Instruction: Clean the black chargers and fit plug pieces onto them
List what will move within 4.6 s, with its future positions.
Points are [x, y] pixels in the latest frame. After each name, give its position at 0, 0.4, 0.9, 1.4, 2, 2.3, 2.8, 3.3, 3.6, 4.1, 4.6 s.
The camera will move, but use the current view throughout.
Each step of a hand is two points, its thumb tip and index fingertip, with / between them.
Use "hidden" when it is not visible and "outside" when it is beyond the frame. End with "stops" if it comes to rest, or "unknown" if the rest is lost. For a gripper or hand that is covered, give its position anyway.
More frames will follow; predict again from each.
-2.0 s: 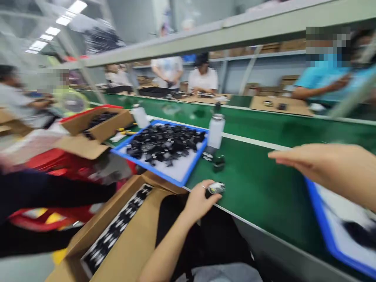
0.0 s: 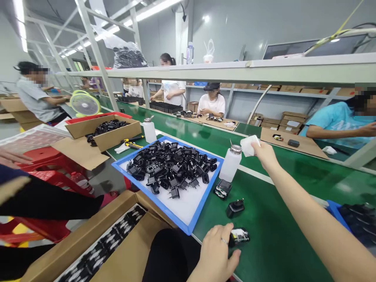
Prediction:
black charger body: [239, 237] [239, 237] [239, 237] [239, 236] [239, 236] [239, 236] [240, 236] [210, 216] [207, 220] [210, 222] [201, 217]
white cleaning cloth: [250, 146] [233, 145] [235, 145] [237, 146] [237, 146] [234, 148] [236, 149] [220, 188] [205, 205] [221, 221] [218, 224]
left hand: [235, 251]/[234, 226] [235, 252]/[234, 228] [233, 254]/[234, 226] [234, 249]/[234, 225] [234, 248]/[234, 225] [235, 248]/[234, 226] [240, 246]/[235, 227] [209, 215]/[210, 208] [204, 213]/[207, 207] [208, 216]/[211, 208] [200, 214]/[203, 207]
right hand: [251, 145]/[248, 145] [237, 148]/[230, 143] [238, 149]/[231, 144] [241, 148]/[235, 143] [240, 150]/[233, 145] [241, 153]/[232, 147] [240, 154]/[230, 149] [227, 176]/[217, 174] [215, 209]/[200, 198] [237, 230]/[220, 223] [232, 229]/[212, 219]

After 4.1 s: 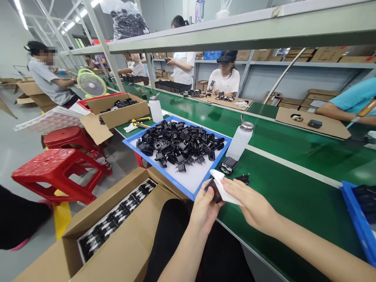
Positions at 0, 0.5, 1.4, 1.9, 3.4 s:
black charger body: [214, 190] [206, 186] [213, 196] [207, 187] [231, 202]
white cleaning cloth: [224, 189] [222, 191] [222, 192] [227, 203] [255, 191]
left hand: [213, 185]/[216, 180] [205, 183]/[208, 179] [212, 188]/[216, 184] [200, 182]/[207, 184] [237, 208]/[232, 188]
right hand: [240, 197]/[224, 189] [235, 196]/[216, 186] [236, 198]/[220, 191] [238, 209]/[222, 203] [239, 182]/[235, 179]

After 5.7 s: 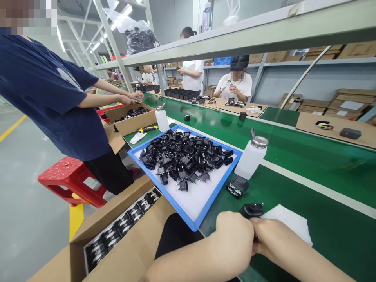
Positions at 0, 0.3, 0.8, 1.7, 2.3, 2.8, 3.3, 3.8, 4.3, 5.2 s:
black charger body: [255, 237] [249, 236] [265, 235] hidden outside outside stops
black charger with plug: [253, 210] [253, 210] [253, 210] hidden outside outside stops
black plug piece: hidden hidden [269, 231] hidden outside outside stops
black charger body: hidden hidden hidden hidden hidden hidden hidden [282, 266] [278, 258] [282, 276]
right hand: [258, 246]/[251, 245] [250, 244]/[247, 237] [274, 243]/[266, 228] outside outside unknown

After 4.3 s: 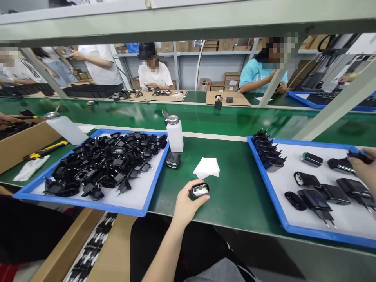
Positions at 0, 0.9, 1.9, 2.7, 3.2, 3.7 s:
black charger body: [200, 190] [207, 199] [208, 197] [205, 199] [209, 200] hidden
black plug piece: hidden [217, 187] [213, 194] [206, 197] [211, 198] hidden
black charger body: [88, 122] [88, 122] [88, 122] [88, 122] [215, 125] [198, 134]
left hand: [206, 195]/[203, 182] [213, 206]/[207, 191] [211, 205]/[206, 191] [210, 204]/[208, 192] [209, 206]/[207, 195] unknown

